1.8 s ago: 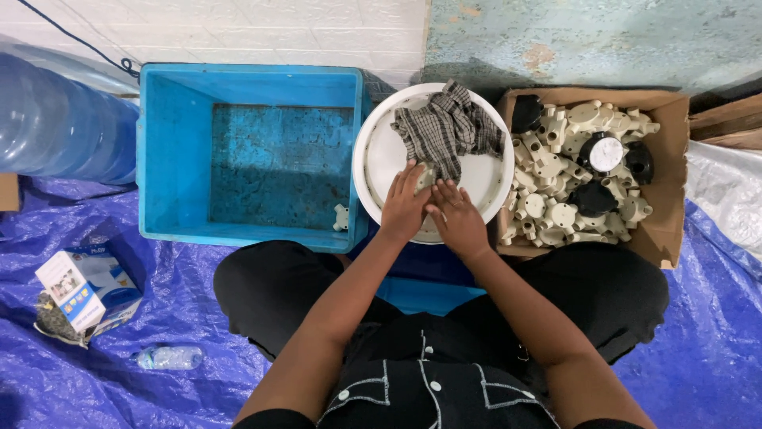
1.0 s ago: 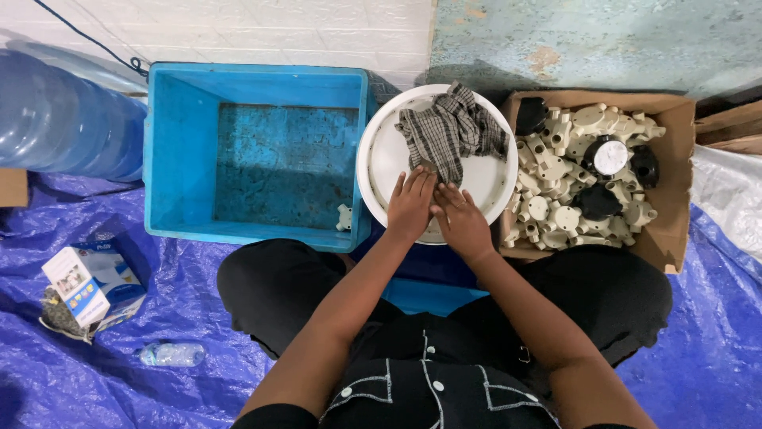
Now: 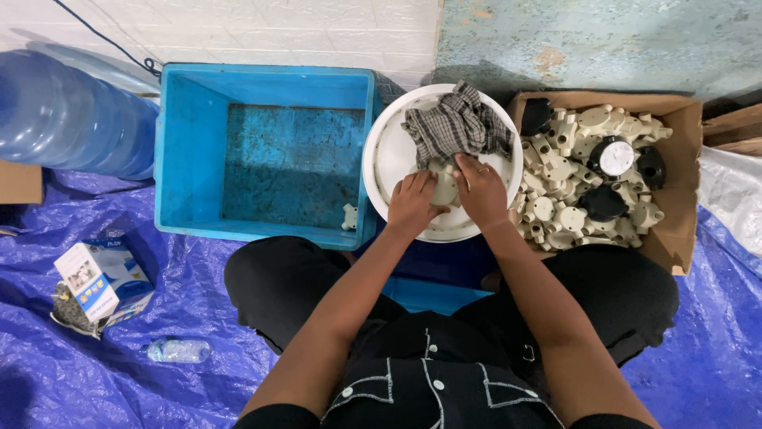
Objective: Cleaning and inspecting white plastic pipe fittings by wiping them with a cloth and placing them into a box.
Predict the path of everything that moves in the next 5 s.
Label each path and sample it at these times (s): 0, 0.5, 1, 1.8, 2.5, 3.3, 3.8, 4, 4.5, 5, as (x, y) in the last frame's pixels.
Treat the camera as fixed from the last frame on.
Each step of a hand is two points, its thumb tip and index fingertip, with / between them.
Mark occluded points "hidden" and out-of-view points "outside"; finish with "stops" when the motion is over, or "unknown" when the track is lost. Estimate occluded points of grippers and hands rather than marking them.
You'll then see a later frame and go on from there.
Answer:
left hand: (448, 208)/(435, 175) (437, 210)/(435, 175) (436, 191)/(435, 163) (438, 182)/(434, 161) (437, 201)/(437, 177) (448, 199)/(436, 179) (434, 193)/(434, 179) (433, 192)/(433, 178) (432, 193)/(431, 180) (442, 195)/(433, 176)
right hand: (456, 174)/(455, 156) (443, 216)/(443, 172) (447, 203)/(447, 165) (445, 181)/(444, 162) (443, 202)/(438, 183) (461, 175)/(457, 164) (445, 190)/(439, 173) (439, 210)/(444, 187) (439, 199)/(445, 178) (433, 199)/(437, 173)

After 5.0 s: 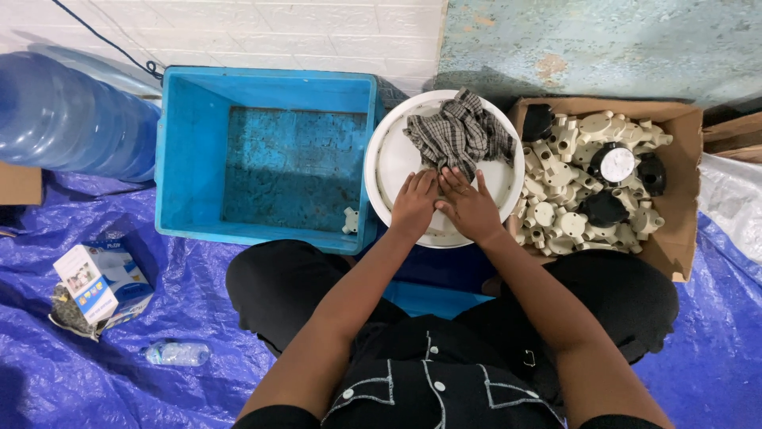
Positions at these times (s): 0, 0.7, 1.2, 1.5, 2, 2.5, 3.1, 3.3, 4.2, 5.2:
right hand: (434, 204)/(439, 178) (424, 218)/(432, 192) (437, 209)/(442, 187) (428, 215)/(439, 191) (434, 213)/(438, 194) (440, 199)/(447, 180) (436, 210)/(446, 188) (439, 209)/(447, 188) (438, 219)/(448, 196) (438, 183)/(446, 161)

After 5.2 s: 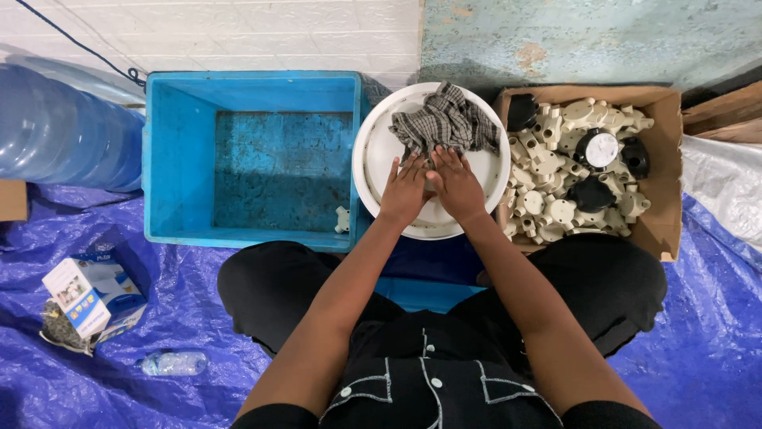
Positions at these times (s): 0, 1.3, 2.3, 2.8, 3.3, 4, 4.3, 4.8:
cream plastic pipe fitting: hidden (429, 179) (436, 184) (424, 190) (355, 183) (311, 181) (334, 186) (345, 193)
gray checkered cloth: (444, 124) (444, 123) (418, 159) stops
left hand: (436, 190)/(427, 167) (433, 197)/(427, 156) (429, 201)/(432, 163) (417, 209)/(423, 171) (349, 200)/(353, 164) (312, 191)/(310, 165) (329, 192)/(331, 169) (344, 198)/(344, 179)
right hand: (427, 174)/(433, 153) (433, 171)/(426, 161) (435, 199)/(437, 160) (420, 209)/(426, 168) (351, 205)/(361, 163) (310, 189)/(311, 164) (341, 198)/(341, 170) (356, 182)/(355, 177)

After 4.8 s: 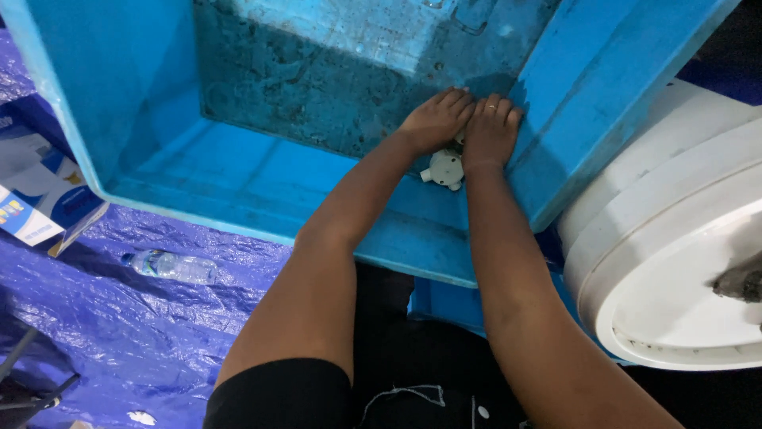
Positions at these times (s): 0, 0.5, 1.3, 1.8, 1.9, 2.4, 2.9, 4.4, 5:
left hand: (455, 139)/(469, 108) (450, 128)/(475, 109) (444, 134)/(478, 105) (442, 132)/(480, 105) (439, 138)/(481, 105) (447, 132)/(485, 115) (438, 152)/(489, 120) (454, 204)/(474, 150) (597, 367)/(685, 361)
right hand: (484, 112)/(490, 107) (486, 118)/(485, 112) (485, 112)/(490, 105) (491, 114)/(489, 113) (488, 115)/(491, 103) (441, 181)/(480, 128) (428, 184)/(471, 137) (464, 209)/(481, 167) (606, 373)/(683, 375)

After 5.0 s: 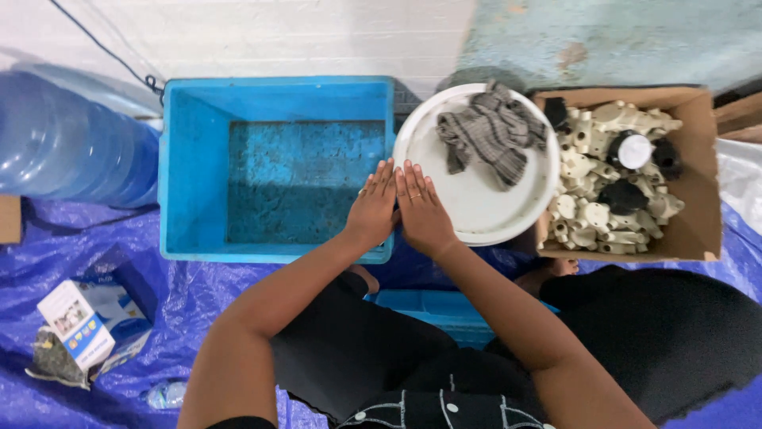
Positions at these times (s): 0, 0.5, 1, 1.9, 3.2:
left hand: (401, 214)/(399, 169) (486, 207)/(481, 173) (491, 203)/(484, 179) (645, 210)/(659, 175) (574, 235)/(592, 203)
right hand: (405, 214)/(399, 172) (478, 212)/(482, 172) (490, 205)/(490, 170) (653, 208)/(664, 171) (611, 211)/(615, 192)

